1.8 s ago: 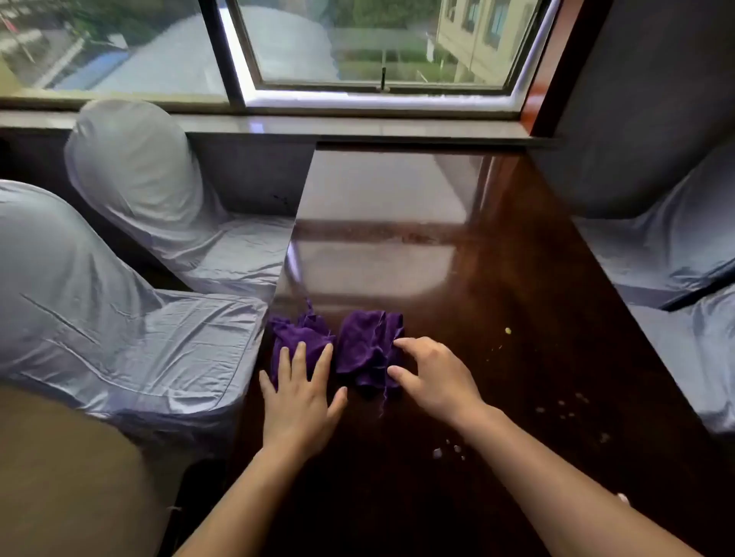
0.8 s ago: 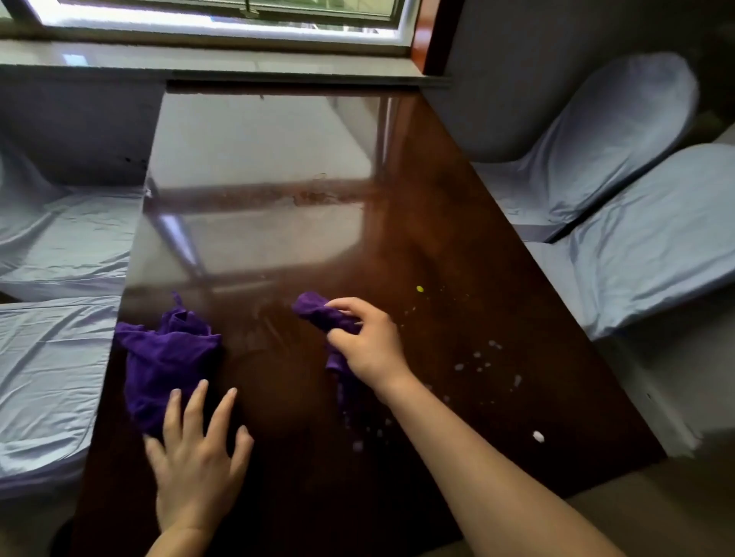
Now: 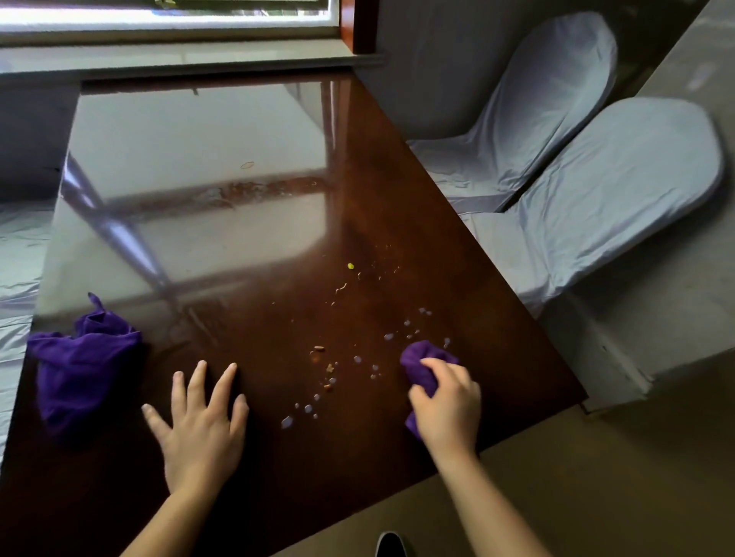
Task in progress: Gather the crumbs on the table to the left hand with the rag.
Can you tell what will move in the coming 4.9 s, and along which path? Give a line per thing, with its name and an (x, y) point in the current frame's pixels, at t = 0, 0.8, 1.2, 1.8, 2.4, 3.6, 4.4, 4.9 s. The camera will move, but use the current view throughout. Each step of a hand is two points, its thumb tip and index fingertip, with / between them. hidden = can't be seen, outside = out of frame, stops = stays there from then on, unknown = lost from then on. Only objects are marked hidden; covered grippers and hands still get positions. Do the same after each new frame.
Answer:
purple rag: (423, 373) (452, 315) (360, 342) (342, 300) (316, 341) (275, 295) (346, 340) (377, 360)
food crumbs: (350, 362) (319, 374) (319, 374) (319, 374) (315, 385) stops
left hand: (241, 399)/(229, 366) (241, 400)/(228, 367) (239, 400)/(228, 368) (241, 401)/(231, 369) (241, 404)/(232, 372) (236, 400)/(228, 372) (237, 399)/(227, 369) (198, 420)/(191, 386)
right hand: (418, 392)/(424, 367) (451, 325)/(453, 309) (362, 349)/(355, 326) (340, 301)/(337, 284) (322, 337)/(307, 325) (286, 307)/(269, 295) (351, 348)/(349, 335) (380, 344)/(383, 343)

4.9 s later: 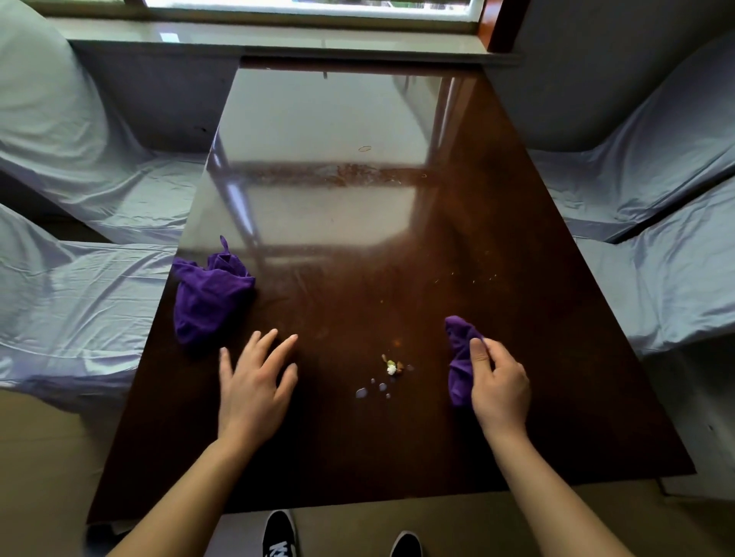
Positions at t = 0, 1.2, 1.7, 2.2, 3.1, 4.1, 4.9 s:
purple rag: (461, 361) (291, 374) (359, 395) (266, 395) (292, 401) (251, 385) (202, 416)
food crumbs: (393, 368) (282, 400) (261, 403) (213, 413) (156, 420) stops
left hand: (289, 366)/(287, 335) (229, 383)/(234, 359) (170, 391)/(189, 369) (135, 403)/(153, 381) (159, 415)/(167, 388) (98, 397)/(118, 378) (97, 411)/(131, 394)
right hand: (468, 345)/(468, 346) (308, 354)/(306, 360) (366, 388)/(369, 394) (293, 364)/(285, 368) (312, 375)/(309, 374) (259, 368)/(263, 377) (212, 396)/(216, 408)

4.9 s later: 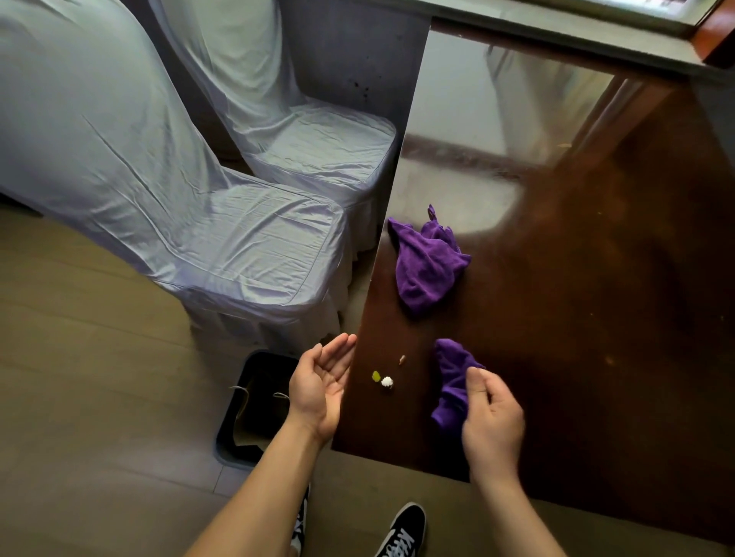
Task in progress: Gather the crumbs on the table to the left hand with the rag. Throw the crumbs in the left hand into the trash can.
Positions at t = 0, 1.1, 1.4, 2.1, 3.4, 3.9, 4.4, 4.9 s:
purple rag: (452, 384) (444, 368) (373, 367) (355, 380) (366, 379) (367, 378) (383, 379) (473, 351)
food crumbs: (387, 377) (387, 377) (368, 376) hidden hidden hidden hidden hidden
left hand: (325, 346)/(350, 338) (328, 349)/(353, 341) (324, 350)/(349, 340) (325, 353)/(345, 348) (210, 371)/(230, 361) (247, 371)/(235, 353) (262, 376)/(245, 348) (364, 340)/(354, 305)
right hand: (476, 370)/(460, 379) (452, 351)/(445, 356) (382, 342)/(375, 348) (367, 352)/(355, 362) (378, 346)/(361, 348) (381, 346)/(363, 349) (398, 347)/(381, 346) (494, 344)/(485, 347)

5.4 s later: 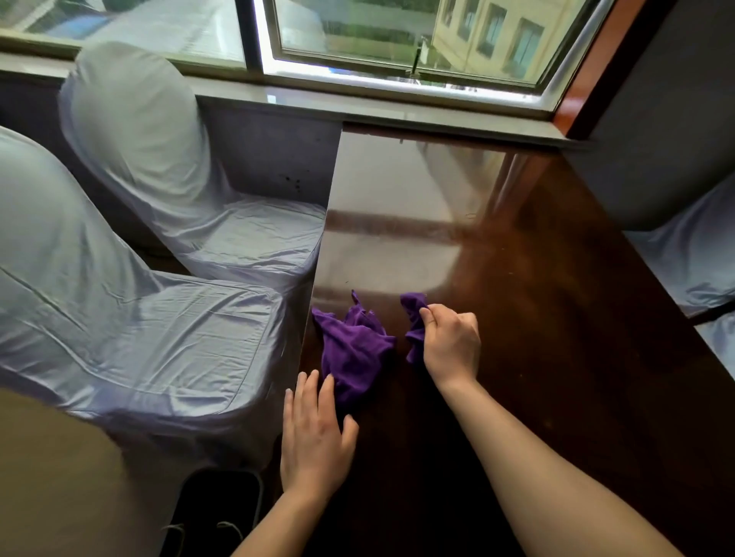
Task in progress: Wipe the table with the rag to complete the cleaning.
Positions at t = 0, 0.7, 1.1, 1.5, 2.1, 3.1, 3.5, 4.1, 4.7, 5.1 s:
purple rag: (353, 349) (345, 345) (481, 468) (515, 464) (556, 428) (650, 390) (599, 392) (600, 384) (622, 307) (601, 345)
left hand: (348, 422)/(329, 381) (327, 411)/(322, 384) (357, 425)/(347, 393) (478, 422)/(471, 386) (489, 413)/(474, 372) (522, 381)/(505, 345) (534, 359)/(503, 328) (535, 358)/(503, 331) stops
right hand: (428, 309)/(428, 319) (337, 372)/(343, 347) (494, 513)/(501, 483) (506, 520)/(509, 478) (561, 461)/(558, 428) (639, 402)/(650, 386) (632, 422)/(621, 397) (629, 411)/(610, 389) (609, 318)/(606, 309) (624, 360)/(612, 343)

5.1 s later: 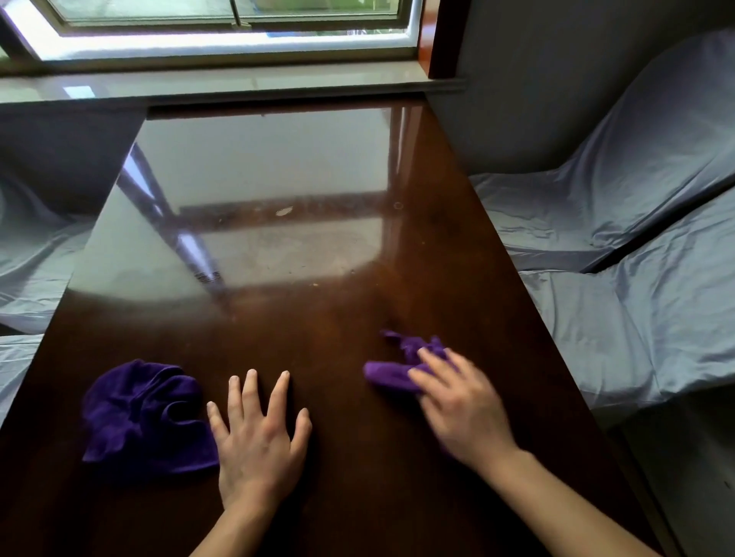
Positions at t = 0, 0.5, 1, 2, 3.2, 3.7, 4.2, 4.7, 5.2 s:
purple rag: (411, 365) (327, 379) (398, 269) (371, 286) (307, 296) (307, 249) (352, 260) (321, 243) (327, 263)
left hand: (303, 412)/(281, 378) (301, 415)/(283, 382) (299, 415)/(281, 382) (301, 418)/(284, 383) (302, 420)/(286, 382) (301, 419)/(284, 384) (302, 420)/(284, 383) (303, 421)/(285, 382) (218, 378)/(213, 347)
right hand: (429, 385)/(420, 362) (340, 406)/(328, 386) (391, 277)/(392, 266) (344, 303)/(360, 261) (318, 315)/(307, 302) (291, 272)/(293, 273) (356, 246)/(357, 237) (303, 262)/(301, 252) (322, 282)/(318, 268)

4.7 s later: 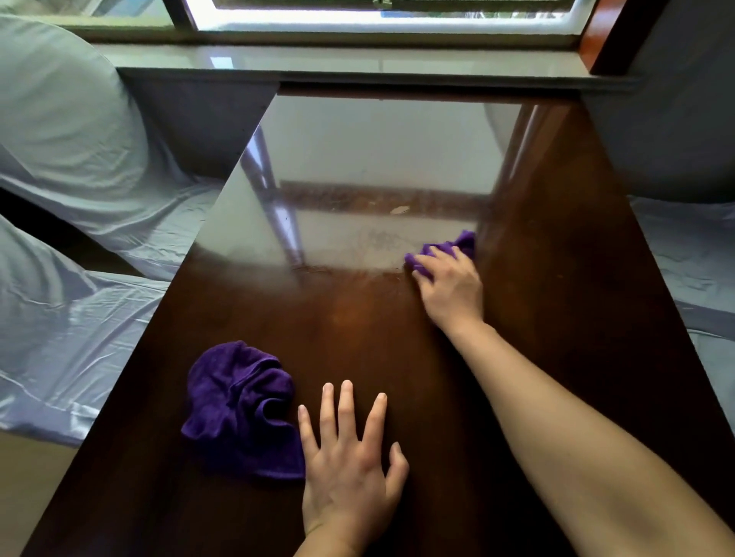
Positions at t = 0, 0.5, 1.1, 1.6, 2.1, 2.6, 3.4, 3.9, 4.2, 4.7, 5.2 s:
purple rag: (441, 255) (446, 279) (336, 238) (247, 240) (354, 249) (269, 238) (306, 264) (221, 253) (263, 244) (319, 519) (575, 500)
left hand: (394, 456)/(378, 403) (322, 392)/(319, 353) (215, 360)/(225, 329) (214, 363)/(224, 331) (215, 363)/(225, 333) (213, 363)/(224, 332) (213, 362)/(224, 333) (216, 364)/(225, 335) (214, 360)/(222, 332) (213, 361)/(222, 335) (251, 475)/(223, 394)
right hand: (417, 272)/(416, 260) (437, 300)/(433, 283) (308, 259)/(300, 247) (251, 260)/(240, 253) (334, 257)/(353, 236) (246, 265)/(253, 261) (300, 287)/(300, 280) (194, 281)/(209, 277) (255, 262)/(264, 259) outside/(285, 543) (539, 505)/(550, 491)

